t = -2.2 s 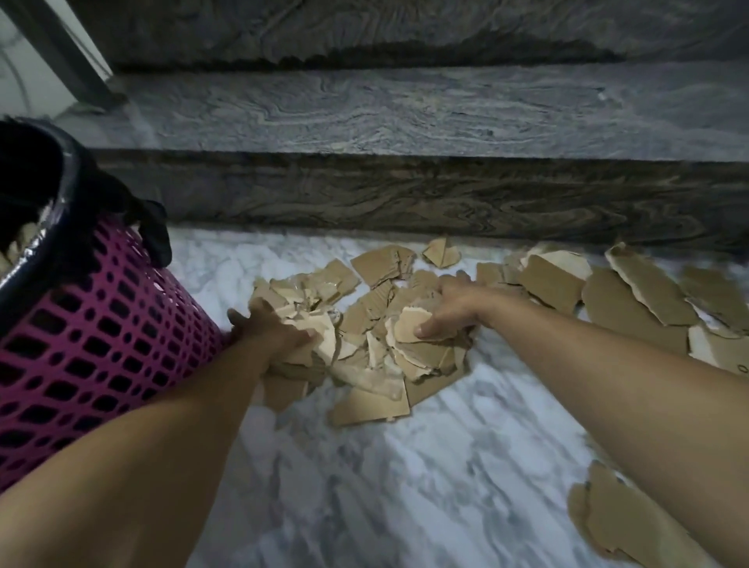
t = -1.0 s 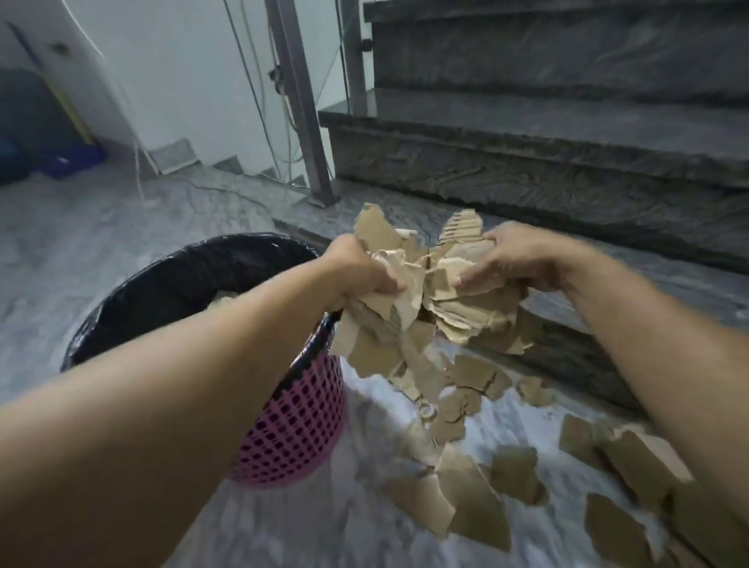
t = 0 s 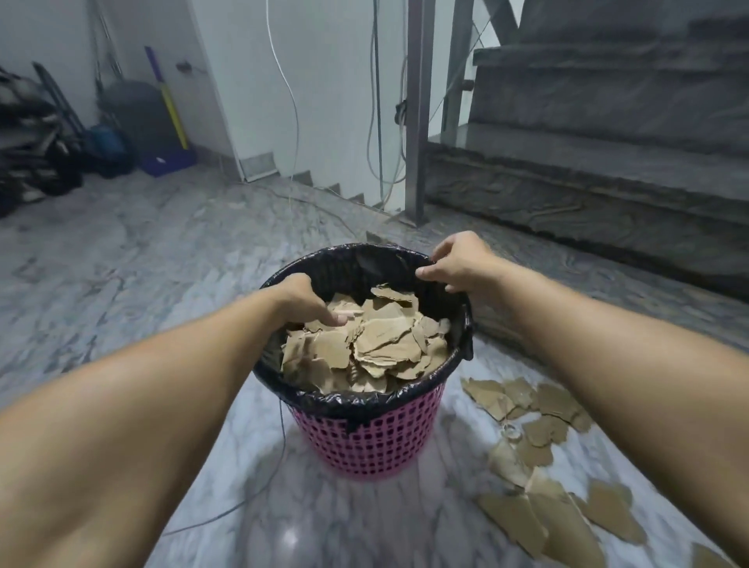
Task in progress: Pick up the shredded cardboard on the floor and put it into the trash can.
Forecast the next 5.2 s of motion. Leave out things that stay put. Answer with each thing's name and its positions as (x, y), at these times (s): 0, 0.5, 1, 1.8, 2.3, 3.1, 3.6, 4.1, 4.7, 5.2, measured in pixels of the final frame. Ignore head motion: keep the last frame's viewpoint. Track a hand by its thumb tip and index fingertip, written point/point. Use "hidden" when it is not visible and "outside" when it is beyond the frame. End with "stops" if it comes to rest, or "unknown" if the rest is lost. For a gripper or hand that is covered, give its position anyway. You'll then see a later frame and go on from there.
bunch of large cardboard pieces: hidden hidden hidden hidden hidden hidden hidden (683, 566) (657, 556) (651, 551)
left hand: (350, 324)/(309, 288) (509, 285)/(499, 294) (541, 409)/(519, 379) (610, 491)/(584, 447) (636, 529)/(609, 456) (675, 489)/(630, 428) (690, 497)/(654, 454) (606, 499)/(528, 468) outside/(557, 501) (619, 550)/(576, 510)
right hand: (412, 273)/(429, 267) (545, 314)/(549, 311) (607, 412)/(612, 412) (694, 500)/(703, 479) outside outside outside outside outside outside

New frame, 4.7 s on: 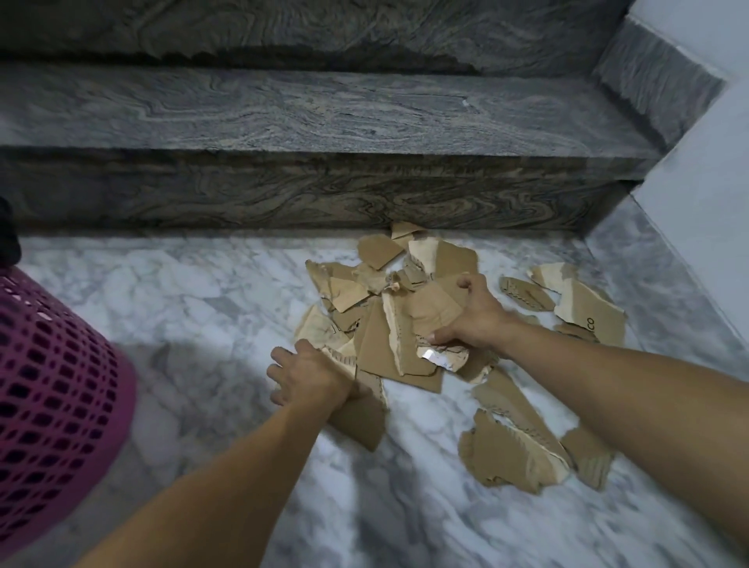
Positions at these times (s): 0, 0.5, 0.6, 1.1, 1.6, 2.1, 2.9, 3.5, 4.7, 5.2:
bunch of large cardboard pieces: (392, 337) (387, 336) (387, 336) (384, 341) (355, 291) (60, 81) outside outside hidden hidden
left hand: (371, 383)/(308, 353) (362, 357)/(328, 348) (362, 356)/(329, 342) (363, 352)/(349, 340) (303, 313)/(297, 302) outside outside outside (151, 119)/(159, 115) (450, 393)/(443, 333)
right hand: (425, 340)/(458, 287) (422, 331)/(433, 320) (422, 330)/(429, 322) (413, 333)/(412, 330) (402, 271)/(398, 268) outside outside outside (287, 185)/(303, 168) (606, 391)/(608, 364)

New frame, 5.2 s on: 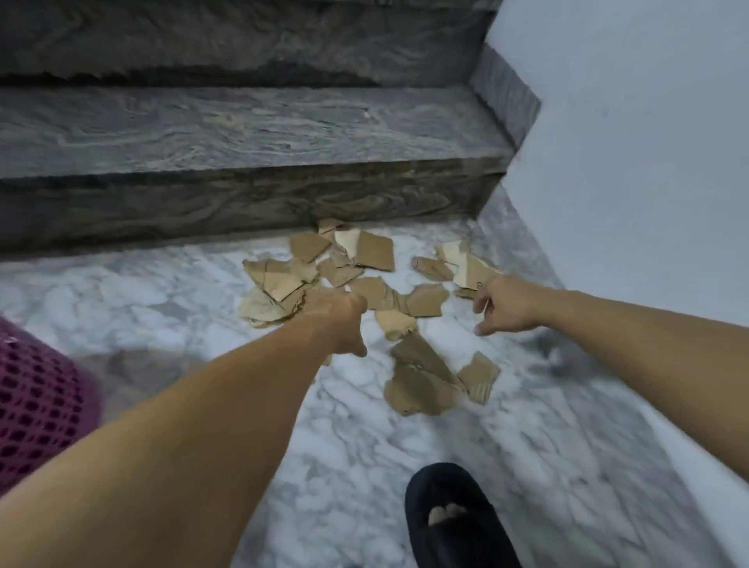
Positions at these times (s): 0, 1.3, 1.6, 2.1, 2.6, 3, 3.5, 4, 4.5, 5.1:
bunch of cardboard scraps: (419, 381) (414, 351) (387, 315) (299, 278) (292, 295) (306, 298) (317, 308) (312, 327) (331, 345) (245, 278)
bunch of cardboard scraps: (479, 376) (478, 365) (445, 313) (407, 296) (368, 294) (380, 297) (354, 303) (393, 317) (376, 331) (346, 262)
left hand: (367, 351)/(360, 307) (417, 374)/(400, 334) (387, 343)/(365, 320) (319, 296)/(274, 276) (302, 300)/(254, 297) (313, 313)/(290, 310) (321, 319)/(305, 311) (314, 338)/(300, 328) (335, 348)/(315, 328) (269, 301)/(256, 273)
right hand: (472, 332)/(477, 314) (475, 371)/(482, 347) (445, 313)/(443, 302) (413, 309)/(409, 290) (369, 307)/(382, 275) (371, 302)/(380, 293) (341, 304)/(345, 297) (389, 321)/(394, 307) (369, 360)/(384, 317) (326, 288)/(334, 269)

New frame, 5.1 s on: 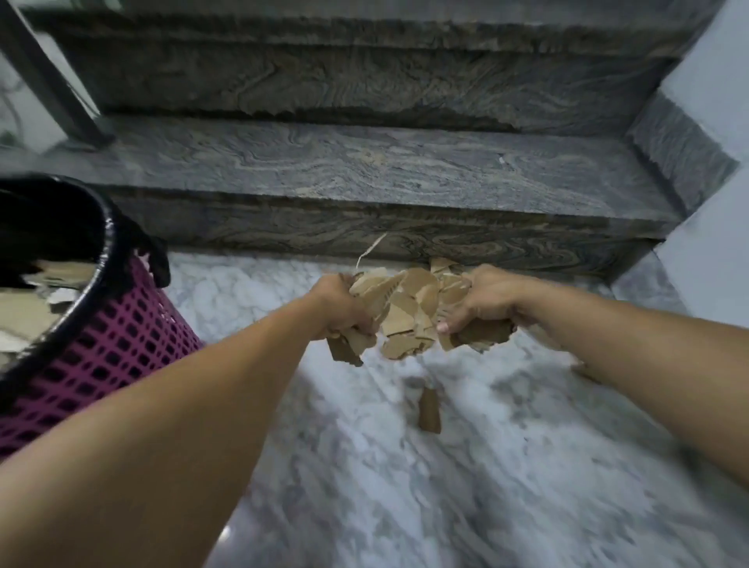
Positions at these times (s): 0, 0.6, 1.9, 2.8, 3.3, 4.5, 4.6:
bunch of cardboard scraps: (363, 310) outside hidden hidden hidden hidden hidden
bunch of cardboard scraps: (466, 314) (10, 167) hidden hidden hidden hidden hidden
handful of torn cardboard pieces: (406, 311) (406, 311) (406, 311) (424, 313) (431, 321) (411, 289) (410, 290)
stack of cardboard pieces with printed letters: (606, 351) (606, 351) (606, 351) (557, 331) (531, 344) (451, 292) (448, 292)
left hand: (377, 335)/(369, 303) outside (419, 295)/(399, 289) (429, 327)/(387, 294) (440, 338)/(406, 298) (413, 298)/(404, 289) (415, 300)/(403, 292)
right hand: (436, 335)/(446, 314) outside/(11, 177) (537, 289)/(551, 289) (541, 333)/(567, 291) (532, 349)/(545, 323) (460, 289)/(486, 274) (459, 294)/(473, 282)

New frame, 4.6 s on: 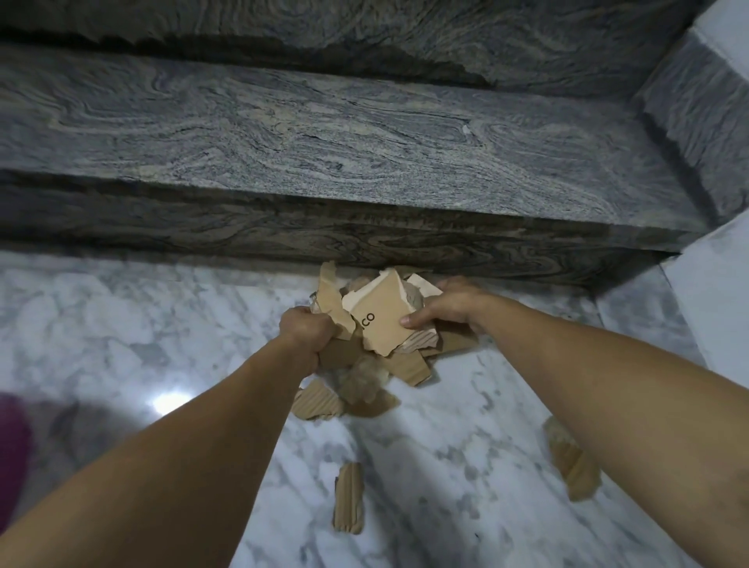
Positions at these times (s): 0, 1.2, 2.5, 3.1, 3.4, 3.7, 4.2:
stack of cardboard pieces with printed letters: (392, 314) hidden outside stops
small handful of cardboard scraps: (349, 498) (349, 498) (349, 498) (351, 511) (345, 498) (330, 397) (334, 381)
small handful of cardboard scraps: (573, 460) (573, 460) (573, 460) (579, 478) (554, 458) (429, 397) (382, 371)

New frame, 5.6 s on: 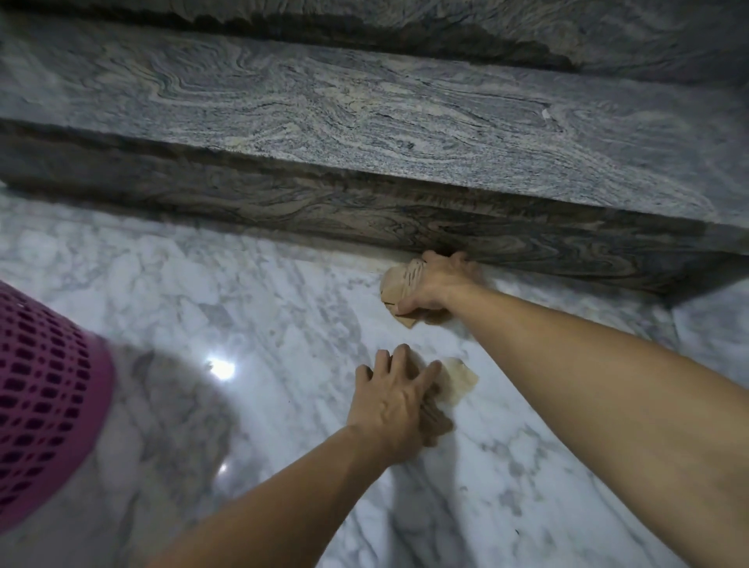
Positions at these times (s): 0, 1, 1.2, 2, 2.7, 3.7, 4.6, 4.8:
small handful of cardboard scraps: (438, 404) (362, 409) (199, 383) hidden hidden hidden hidden hidden
small handful of cardboard scraps: (407, 290) (431, 298) (321, 268) hidden hidden hidden hidden hidden
left hand: (439, 431)/(439, 359) (356, 397)/(361, 394) (269, 356)/(262, 348) outside outside outside outside outside
right hand: (388, 310)/(423, 267) (431, 305)/(438, 280) (363, 267)/(375, 242) outside outside outside outside outside

